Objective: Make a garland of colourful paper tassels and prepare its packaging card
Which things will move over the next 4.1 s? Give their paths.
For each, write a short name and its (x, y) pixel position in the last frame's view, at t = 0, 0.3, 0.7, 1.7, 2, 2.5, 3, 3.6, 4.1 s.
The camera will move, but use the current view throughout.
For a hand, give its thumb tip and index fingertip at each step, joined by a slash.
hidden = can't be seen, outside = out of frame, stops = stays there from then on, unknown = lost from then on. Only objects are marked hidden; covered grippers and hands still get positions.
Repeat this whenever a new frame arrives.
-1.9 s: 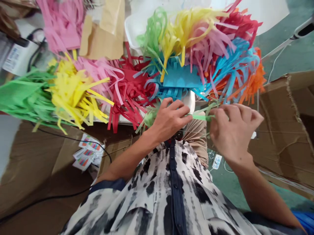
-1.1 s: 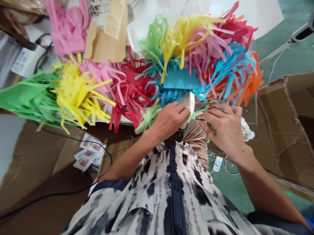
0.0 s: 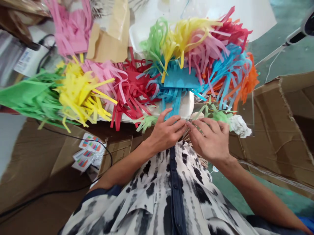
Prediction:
light green paper tassel: (188, 121) (186, 125) (191, 134) (172, 142) (152, 130) (121, 112) (116, 121) (124, 128) (136, 130)
left hand: (183, 130)/(189, 129) (184, 133)/(187, 131) (192, 138)/(193, 135) (190, 129)/(181, 129) (163, 111)/(158, 110) (110, 86)/(117, 89) (107, 91)/(116, 93) (136, 115)/(140, 115) (149, 123)/(148, 114)
right hand: (193, 131)/(188, 126) (194, 132)/(187, 132) (200, 136)/(191, 134) (185, 118)/(186, 121) (161, 86)/(159, 89) (142, 42)/(146, 35) (135, 19)/(138, 23) (135, 109)/(139, 107) (150, 114)/(155, 116)

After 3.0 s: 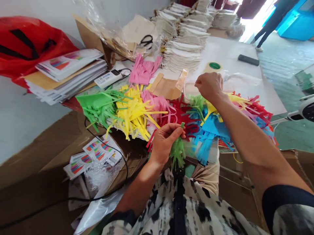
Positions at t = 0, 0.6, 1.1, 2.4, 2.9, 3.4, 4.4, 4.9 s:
light green paper tassel: (178, 150) (190, 160) (197, 165) hidden hidden hidden hidden hidden
long white string: hidden hidden hidden hidden hidden (112, 197) (160, 209) outside
left hand: (183, 128)/(181, 129) (206, 155)/(205, 154) (216, 165)/(210, 155) (169, 199)/(169, 199) (123, 207)/(117, 215) (122, 210)/(117, 209) (81, 208)/(80, 216) outside
right hand: (196, 83)/(195, 85) (212, 152)/(209, 149) (217, 158)/(215, 158) unknown

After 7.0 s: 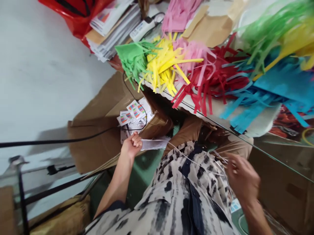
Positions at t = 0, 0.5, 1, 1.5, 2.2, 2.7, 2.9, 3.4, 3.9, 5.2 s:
long white string: (184, 155) (148, 142) (217, 156) (206, 168) (279, 183) outside outside (270, 163) outside outside
orange paper tassel: hidden hidden hidden hidden hidden hidden hidden outside hidden (304, 137)
left hand: (137, 134)/(135, 134) (136, 135)/(134, 134) (146, 139)/(149, 143) (202, 134)/(201, 138) (287, 178)/(278, 185) outside outside outside outside outside
right hand: (227, 162)/(224, 155) (153, 143)/(156, 152) unknown

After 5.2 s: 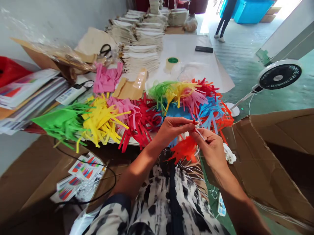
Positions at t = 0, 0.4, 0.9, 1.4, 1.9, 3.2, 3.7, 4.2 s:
long white string: (197, 160) (197, 161) (197, 165) (196, 164) (196, 165) (200, 169) (200, 164) (200, 152)
orange paper tassel: (185, 148) (187, 145) (188, 146) (184, 142) (185, 145) (189, 149) (188, 152) (206, 127)
left hand: (197, 126)/(197, 125) (198, 124)/(195, 123) (199, 130)/(193, 128) (188, 123)/(185, 124) (194, 127)/(191, 128) (198, 134)/(202, 129) (198, 131)/(197, 132) (200, 121)/(199, 120)
right hand: (192, 133)/(190, 133) (195, 131)/(191, 132) (194, 130)/(192, 135) (198, 134)/(196, 119) (193, 133)/(193, 115) (199, 135)/(197, 132) (198, 137)/(196, 135) (212, 125)/(209, 128)

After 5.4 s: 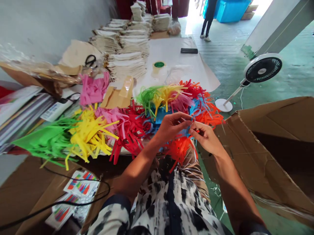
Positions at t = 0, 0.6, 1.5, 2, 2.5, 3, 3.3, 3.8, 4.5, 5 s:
long white string: (195, 155) (195, 155) (192, 152) (191, 154) (189, 154) (187, 158) (188, 158) (189, 163) (188, 153) (187, 165)
blue paper tassel: (172, 133) (184, 129) (180, 131) (179, 130) (174, 131) (174, 131) (174, 132) (177, 133) (183, 132) (186, 130)
left hand: (194, 122)/(192, 120) (195, 125)/(193, 122) (190, 126)/(187, 124) (189, 128)/(183, 126) (181, 126)/(179, 124) (183, 124)/(179, 120) (183, 125)/(180, 121) (185, 122)/(186, 120) (188, 124)/(189, 124) (191, 121)/(181, 125)
right hand: (187, 130)/(192, 135) (194, 125)/(192, 127) (189, 125)/(190, 129) (187, 127)/(188, 130) (186, 124)/(188, 128) (179, 129)/(183, 132) (179, 128)/(185, 133) (181, 127)/(187, 131) (186, 126)/(188, 127) (198, 122)/(199, 124)

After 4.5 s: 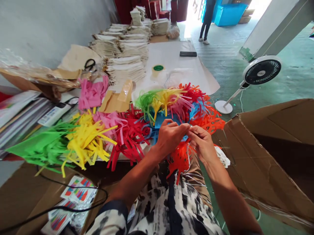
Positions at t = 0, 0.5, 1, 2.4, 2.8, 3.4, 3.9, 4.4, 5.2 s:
long white string: (189, 160) (187, 173) (197, 160) (197, 165) (197, 165) (193, 172) (192, 173) (194, 173) (195, 172)
orange paper tassel: (180, 158) (180, 153) (183, 153) stops
blue paper tassel: (184, 138) (186, 135) (189, 134) (172, 129) (177, 138) (174, 141) (175, 140) (171, 145) (170, 147)
red paper tassel: hidden hidden hidden (185, 87) (182, 111) (178, 119) (177, 130) (176, 130) (174, 136)
left hand: (188, 129)/(189, 129) (191, 125)/(181, 130) (187, 127)/(181, 130) (178, 71)/(179, 71) (195, 126)/(191, 123) (189, 130)/(186, 129) (185, 126)/(183, 124) (185, 126)/(182, 125) (186, 127)/(182, 128)
right hand: (186, 132)/(188, 132) (198, 127)/(199, 129) (202, 127)/(200, 129) (200, 122)/(198, 125) (198, 126)/(197, 127) (188, 129)/(188, 131) (187, 129)/(187, 131) (183, 129)/(185, 135) (184, 130)/(185, 136)

